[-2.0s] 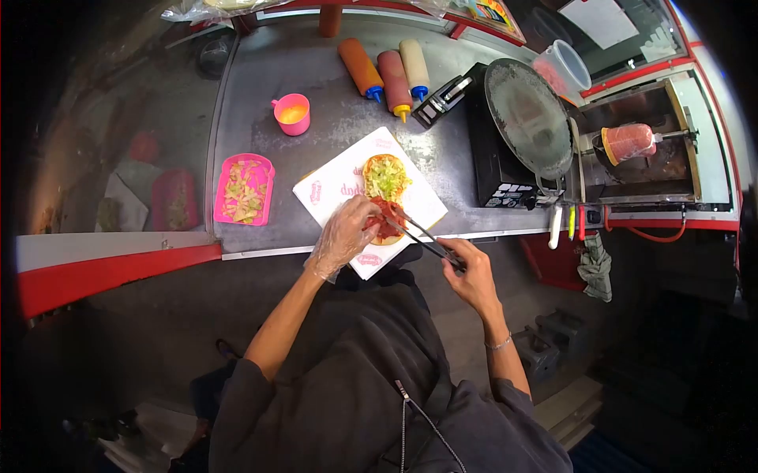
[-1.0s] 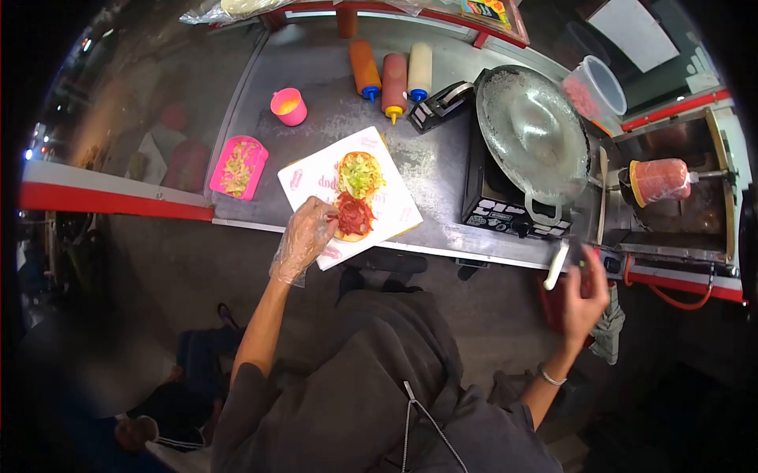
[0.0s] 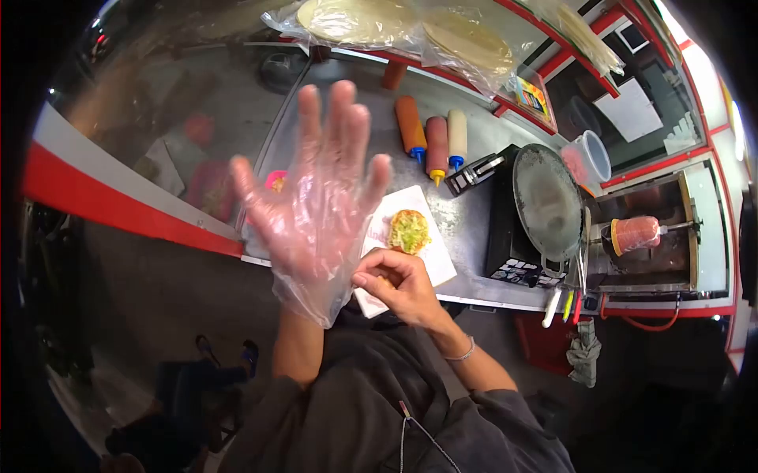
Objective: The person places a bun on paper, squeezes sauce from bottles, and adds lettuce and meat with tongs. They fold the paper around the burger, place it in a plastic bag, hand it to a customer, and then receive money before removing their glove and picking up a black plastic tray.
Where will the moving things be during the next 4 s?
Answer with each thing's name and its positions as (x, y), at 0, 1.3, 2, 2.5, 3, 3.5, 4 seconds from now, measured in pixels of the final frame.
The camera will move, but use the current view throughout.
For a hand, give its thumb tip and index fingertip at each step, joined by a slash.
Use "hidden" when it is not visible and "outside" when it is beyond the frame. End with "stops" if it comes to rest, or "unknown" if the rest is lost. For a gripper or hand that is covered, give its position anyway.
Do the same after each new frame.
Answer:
orange sauce bottle with blue cap: (410, 125) (465, 256) (457, 265) (451, 254) (456, 258) (460, 268) (468, 273)
left hand: (226, 163)/(307, 88) (381, 303)/(384, 300) (367, 308)/(370, 307) (360, 295)/(358, 297) (291, 315)/(290, 314) (290, 321)/(293, 324) (297, 321)/(298, 322)
right hand: (355, 278)/(351, 272) (452, 267)/(465, 234) (444, 277)/(455, 247) (435, 265)/(455, 242) (440, 268)/(461, 245) (447, 278)/(464, 255) (453, 282)/(471, 263)

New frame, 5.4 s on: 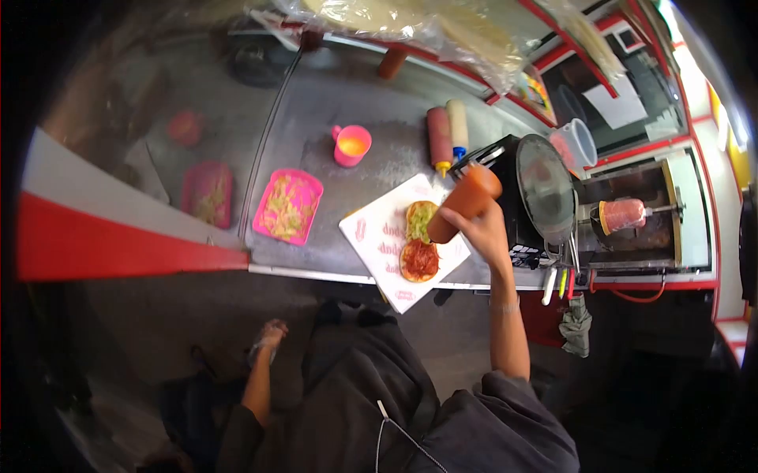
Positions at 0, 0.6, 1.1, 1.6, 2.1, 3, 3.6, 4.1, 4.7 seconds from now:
orange sauce bottle with blue cap: (463, 205) (416, 127) stops
white mayonnaise bottle with blue cap: (457, 127) (455, 125) (478, 192) (493, 220) (485, 228) (470, 204) (483, 184) (485, 206) (479, 225)
left hand: (282, 327)/(280, 319) (298, 313)/(297, 314) (379, 326)/(373, 320) (324, 341)/(317, 339) (302, 336)/(297, 330) (291, 315)/(287, 310) (309, 334)/(305, 331) (326, 336)/(323, 334) (348, 322)/(343, 319)
right hand: (445, 211)/(458, 196) (447, 120)/(464, 125) (481, 197)/(473, 195) (475, 228)/(483, 214) (464, 230)/(474, 219) (451, 205)/(464, 195) (466, 195)/(475, 182) (473, 220)/(480, 201) (470, 239)/(477, 219)

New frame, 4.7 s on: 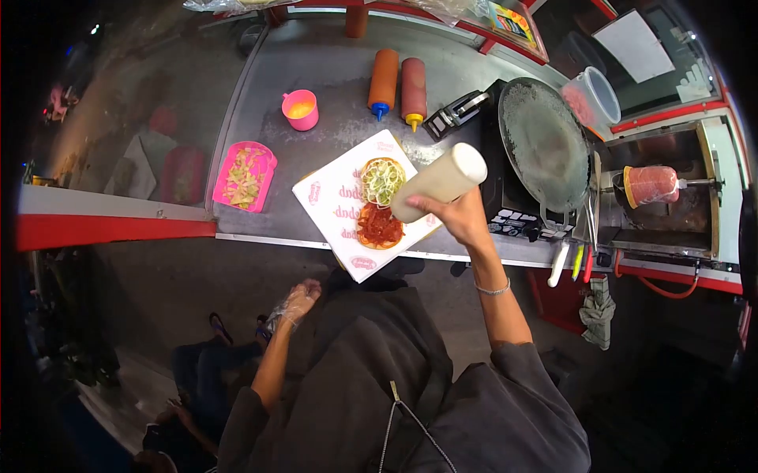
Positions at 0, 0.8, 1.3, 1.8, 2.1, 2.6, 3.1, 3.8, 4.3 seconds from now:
white mayonnaise bottle with blue cap: (438, 182) (436, 207) (417, 203) (436, 173) (355, 100) (356, 80) stops
bun half with lettuce: (383, 181) (383, 181) (383, 181) (383, 181) (383, 181) (383, 181) (383, 181) (384, 182) (392, 203)
left hand: (319, 289)/(317, 286) (324, 221)/(327, 209) (323, 223)/(323, 208) (323, 218)/(324, 206) (318, 219)/(319, 207) (361, 162)/(359, 159) (390, 156)/(379, 157) (384, 167)/(381, 162) (384, 217)/(386, 196)
right hand: (410, 198)/(425, 174) (400, 216)/(418, 201) (384, 207)/(402, 196) (400, 184)/(414, 173) (342, 115)/(365, 105) (393, 114)/(399, 105) (472, 267)/(466, 260) (467, 260)/(461, 252) (463, 264)/(457, 258)

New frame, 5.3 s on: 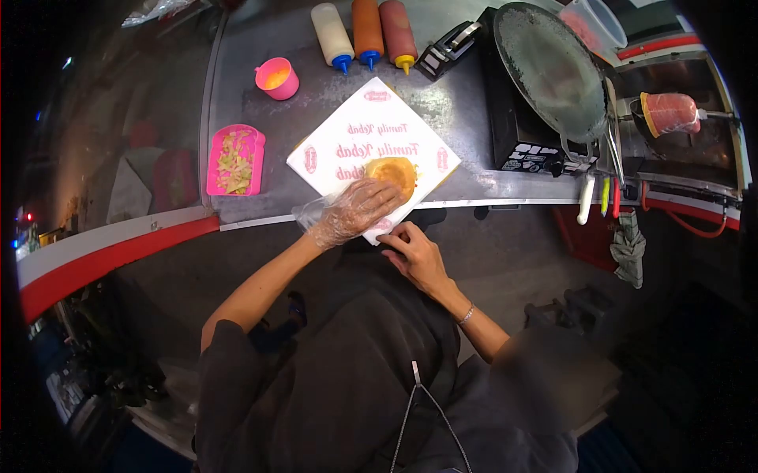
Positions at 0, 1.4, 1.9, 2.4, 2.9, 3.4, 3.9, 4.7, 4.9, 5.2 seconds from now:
bun half with lettuce: (391, 177) (378, 177) (360, 132) (343, 130) hidden hidden hidden hidden hidden hidden
white printed wrapping paper: (374, 157) (368, 164) (375, 164) (368, 160) (385, 131) (380, 135) (376, 151) (377, 163) stops
left hand: (383, 218)/(403, 197) (366, 200)/(396, 188) (356, 157)/(379, 139) (339, 146)/(351, 105) (372, 115)/(357, 103) (381, 128)/(369, 116) (378, 143)/(371, 137) (380, 152)/(373, 135) stops
right hand: (391, 250)/(386, 237) (381, 249)/(376, 243) (381, 245)/(375, 239) (381, 229)/(379, 222) (364, 97)/(363, 93) (358, 100)/(366, 94) (356, 101)/(364, 93) (416, 170)/(454, 160) (407, 166)/(460, 161) (410, 167)/(429, 172)

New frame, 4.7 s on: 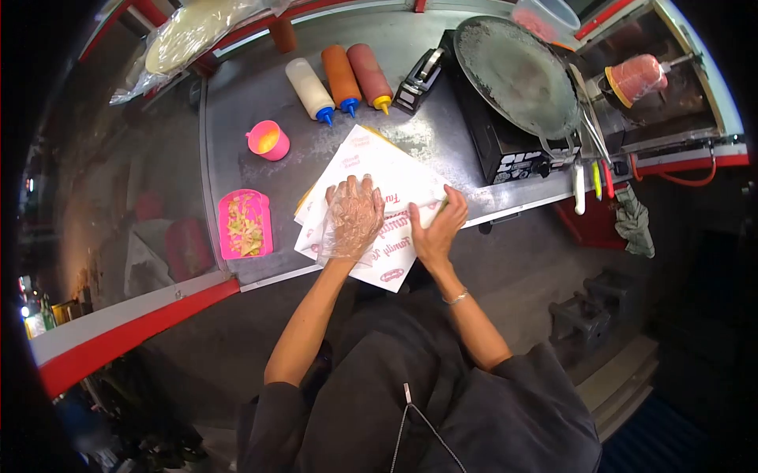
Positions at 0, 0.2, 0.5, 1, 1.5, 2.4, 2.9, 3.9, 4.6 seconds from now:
white printed wrapping paper: (377, 203) (374, 208) (371, 208) (351, 205) (350, 202) (349, 240) (354, 237) (363, 228) (368, 231)
left hand: (378, 194)/(368, 180) (377, 193)/(368, 179) (377, 193)/(367, 181) (372, 194)/(366, 172) (364, 183)/(362, 180) (334, 229)/(284, 256) (335, 228)/(324, 229) (369, 227)/(353, 204) (396, 268)/(371, 213)
right hand: (414, 204)/(446, 187) (405, 202)/(452, 186) (408, 203)/(426, 203) (370, 223)/(368, 210) (369, 234)/(343, 216) (377, 244)/(347, 234) (377, 242)/(350, 234) (381, 240)/(368, 230) (381, 243)/(383, 197)

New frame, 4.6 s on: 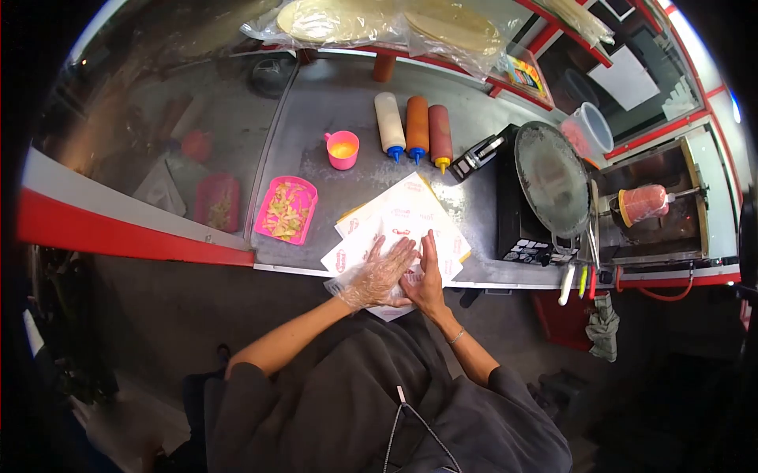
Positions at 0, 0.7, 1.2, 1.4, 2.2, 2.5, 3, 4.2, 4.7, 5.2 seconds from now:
white printed wrapping paper: (400, 260) (397, 241) (396, 241) (393, 243) (393, 255) (390, 263) (396, 263) (394, 249) (411, 249) (395, 235)
left hand: (411, 299)/(409, 247) (382, 280)/(418, 267) (382, 275)/(421, 261) (384, 277)/(417, 261) (391, 273)/(403, 269) (393, 284)/(406, 274) (384, 292)/(390, 284) (411, 236)/(393, 233) (412, 243)/(409, 251) (387, 238)/(387, 233)
right hand: (404, 274)/(426, 237) (415, 230)/(423, 227) (403, 220)/(401, 219) (404, 228)/(397, 223) (405, 265)/(394, 243) (403, 278)/(397, 246) (397, 288)/(400, 244) (403, 271)/(395, 249) (434, 265)/(427, 252) (476, 155)/(471, 158)

